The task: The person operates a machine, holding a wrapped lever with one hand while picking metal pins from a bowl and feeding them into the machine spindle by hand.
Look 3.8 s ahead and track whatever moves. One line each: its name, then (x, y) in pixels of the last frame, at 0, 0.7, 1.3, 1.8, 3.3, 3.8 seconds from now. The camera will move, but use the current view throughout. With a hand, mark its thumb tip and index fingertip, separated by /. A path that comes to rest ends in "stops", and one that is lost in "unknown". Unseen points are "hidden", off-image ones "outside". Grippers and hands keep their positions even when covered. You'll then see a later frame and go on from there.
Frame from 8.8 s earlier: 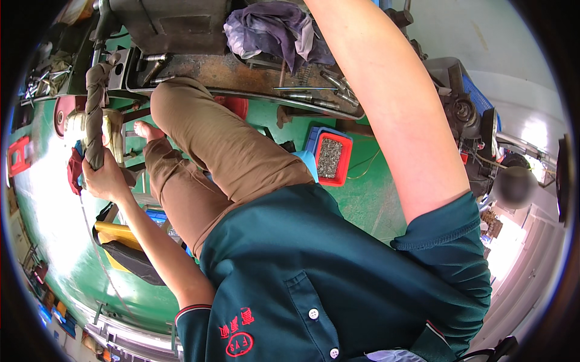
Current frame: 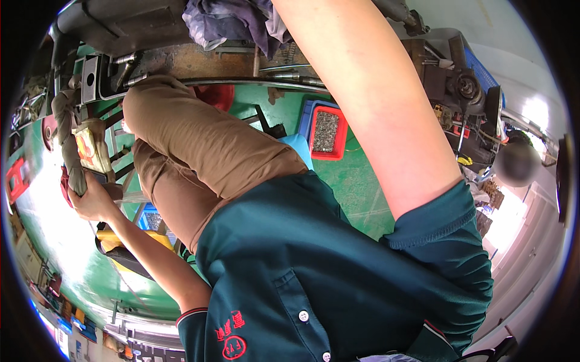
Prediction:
cloth-wrapped machine lever: (67, 142) (70, 136) (71, 135) (71, 137) (69, 132) (68, 124)
left hand: (83, 169)/(72, 179) (85, 165)/(75, 174) (86, 162)/(77, 171) (85, 164)/(77, 173) (81, 156)/(72, 161) (73, 163)/(77, 170)

